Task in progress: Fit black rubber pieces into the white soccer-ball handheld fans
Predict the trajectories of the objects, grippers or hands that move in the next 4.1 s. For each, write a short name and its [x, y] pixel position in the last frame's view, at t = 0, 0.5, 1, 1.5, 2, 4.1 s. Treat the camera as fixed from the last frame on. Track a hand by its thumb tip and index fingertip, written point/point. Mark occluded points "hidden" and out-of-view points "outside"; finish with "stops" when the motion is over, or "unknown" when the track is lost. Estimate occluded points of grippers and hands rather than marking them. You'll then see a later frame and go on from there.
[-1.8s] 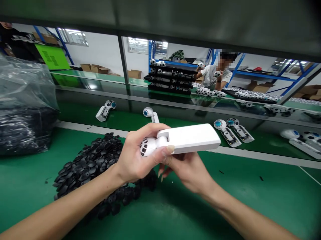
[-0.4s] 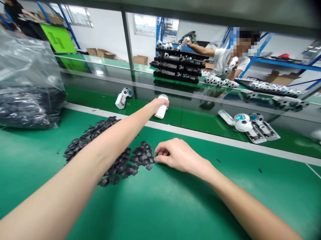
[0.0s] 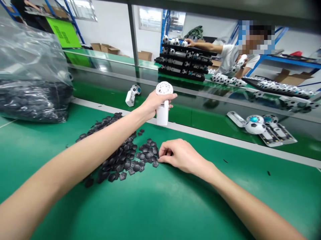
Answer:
white soccer-ball handheld fan: [163, 103] [157, 113] [162, 117] [159, 122] [162, 128] [151, 118]
black pentagon rubber piece: [159, 158] [160, 154] [177, 121] [174, 119] [170, 123] [157, 112]
left hand: [178, 96]/[171, 94] [175, 99]/[167, 102] [176, 111]/[169, 103] [167, 104]/[164, 108] [170, 111]/[170, 118] [160, 99]/[159, 107]
right hand: [158, 161]/[160, 159] [156, 159]/[163, 155] [176, 120]/[178, 119] [170, 119]/[172, 120] [165, 127]/[172, 127] [165, 165]/[160, 173]

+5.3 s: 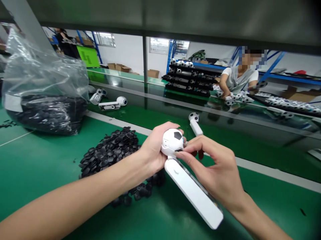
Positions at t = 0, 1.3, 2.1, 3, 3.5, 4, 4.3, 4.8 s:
white soccer-ball handheld fan: [185, 175] [173, 135] [160, 128] [171, 137] [179, 141] [177, 151] [173, 156] [171, 152]
black pentagon rubber piece: [178, 135] [177, 119] hidden hidden hidden hidden hidden hidden
black pentagon rubber piece: hidden hidden hidden [183, 139] [179, 149] hidden hidden hidden
left hand: [179, 126]/[178, 134] [175, 107]/[175, 116] [164, 109]/[165, 116] [175, 116]/[174, 134] [179, 139]/[182, 146] [188, 157]/[184, 158] [186, 162]/[187, 162] [187, 150]/[180, 152]
right hand: [179, 150]/[184, 157] [175, 156]/[178, 152] [149, 170]/[152, 170] [178, 144]/[178, 141] [173, 155]/[183, 156] [171, 164]/[184, 156] [172, 166]/[184, 155] [167, 155]/[181, 151]

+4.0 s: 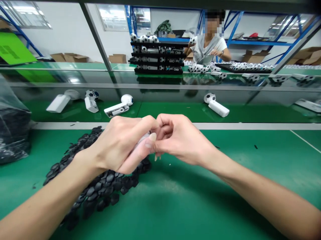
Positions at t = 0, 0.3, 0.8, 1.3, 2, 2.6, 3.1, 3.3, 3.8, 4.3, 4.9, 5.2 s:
white soccer-ball handheld fan: [145, 139] [145, 144] [141, 141] [143, 142] [117, 97] [117, 96] [124, 101] [132, 103] [137, 104] [134, 106] [149, 110] [144, 106]
black pentagon rubber piece: hidden hidden hidden [138, 143] [123, 113] [128, 116] [134, 123] hidden hidden hidden hidden hidden
black pentagon rubber piece: hidden hidden hidden hidden hidden [144, 160] [141, 156] [144, 138] [146, 125] [144, 130] [145, 134] [146, 135]
left hand: [156, 141]/[155, 142] [158, 146]/[160, 145] [156, 134]/[150, 138] [142, 115]/[144, 126] [121, 94]/[122, 95] [122, 93]/[121, 96] [128, 97]/[131, 102] [135, 100]/[137, 105] [140, 102]/[138, 107] [141, 105]/[137, 110] [150, 119]/[143, 113] [147, 114]/[143, 111]
right hand: [141, 154]/[155, 141] [147, 155]/[157, 139] [140, 145]/[154, 136] [151, 150]/[149, 133] [152, 145]/[152, 144] [145, 159]/[149, 159] [147, 156]/[146, 166] [147, 139]/[140, 142] [142, 125]/[151, 127] [143, 130]/[150, 134] [138, 147]/[156, 132] [140, 138]/[155, 130]

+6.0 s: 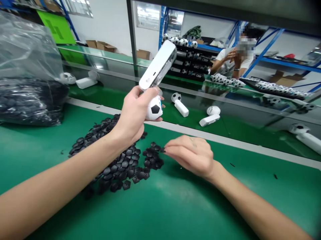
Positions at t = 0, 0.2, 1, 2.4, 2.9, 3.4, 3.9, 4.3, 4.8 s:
white soccer-ball handheld fan: [156, 81] [153, 81] [197, 105] hidden hidden [175, 102] stops
white soccer-ball handheld fan: [122, 92] [122, 92] [122, 92] [122, 92] [122, 92] [122, 92] [176, 98] [150, 111] [149, 107]
black pentagon rubber piece: [162, 150] [163, 155] [177, 126] hidden hidden hidden hidden hidden hidden
left hand: [160, 89]/[156, 92] [161, 89]/[157, 92] [177, 103]/[173, 104] unknown
right hand: [167, 149]/[165, 153] [173, 157]/[167, 161] [176, 129]/[180, 124] unknown

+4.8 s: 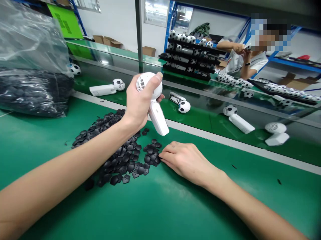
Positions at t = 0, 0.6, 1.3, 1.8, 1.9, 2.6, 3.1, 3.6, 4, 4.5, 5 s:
white soccer-ball handheld fan: [153, 102] [156, 127] [158, 134] [160, 133] [161, 128] [155, 103] [165, 121] [163, 130] [163, 129] [166, 143] [171, 155]
black pentagon rubber piece: [159, 157] [192, 123] [189, 128] [187, 132] [184, 124] [159, 87] [174, 108] [181, 120] [179, 116] [177, 112] [178, 116]
black pentagon rubber piece: hidden hidden hidden hidden hidden [158, 161] [177, 130] [190, 123] [190, 123] [183, 126] [181, 130]
left hand: [165, 73]/[154, 80] [184, 106]/[177, 105] [187, 112]/[184, 118] [191, 114]/[187, 119] [187, 102]/[183, 109] [154, 68]/[155, 79] [171, 88]/[172, 96] [182, 101]/[179, 108] [179, 102]/[183, 111] [182, 105]/[180, 113] [183, 111]/[179, 117]
right hand: [163, 158]/[162, 161] [190, 120]/[193, 126] [181, 132]/[197, 129] [178, 132]/[195, 130] [175, 131]/[190, 131] [158, 161]/[163, 161] [178, 134]/[176, 132] [185, 130]/[190, 125] [189, 122]/[192, 125] [182, 127]/[188, 132] [181, 128]/[186, 136]

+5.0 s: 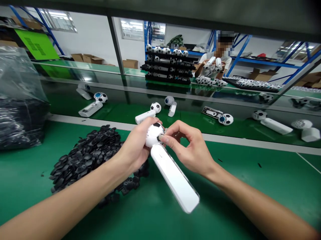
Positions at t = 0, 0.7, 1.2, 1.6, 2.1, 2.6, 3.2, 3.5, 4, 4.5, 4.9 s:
white soccer-ball handheld fan: [167, 162] [164, 164] [164, 168] [120, 109] [120, 111] [156, 134] [154, 142] [150, 149] [150, 157] [148, 156] [134, 118]
black pentagon rubber piece: [157, 125] [158, 127] [161, 128] [108, 82] hidden hidden hidden hidden hidden hidden hidden
black pentagon rubber piece: [160, 138] [161, 139] [163, 141] [118, 98] hidden hidden hidden hidden hidden hidden hidden
black pentagon rubber piece: hidden hidden hidden hidden hidden [177, 126] [162, 143] [161, 150] [163, 155] [164, 159] hidden
left hand: [161, 119]/[159, 126] [161, 121]/[160, 129] [165, 123]/[164, 131] [116, 74]/[110, 79] [130, 79]/[126, 84] [170, 121]/[167, 124] [156, 127]/[165, 139] [156, 144]/[166, 148] [174, 162]/[167, 167] [172, 151]/[172, 163] [133, 85]/[136, 107]
right hand: [160, 136]/[166, 143] [152, 144]/[166, 147] [154, 143]/[172, 138] [154, 157]/[158, 160] [154, 174]/[157, 181] [177, 125]/[179, 128] [154, 146]/[169, 149] [153, 157]/[169, 155] [158, 178]/[174, 149] [148, 166]/[178, 155] [136, 182]/[138, 180]

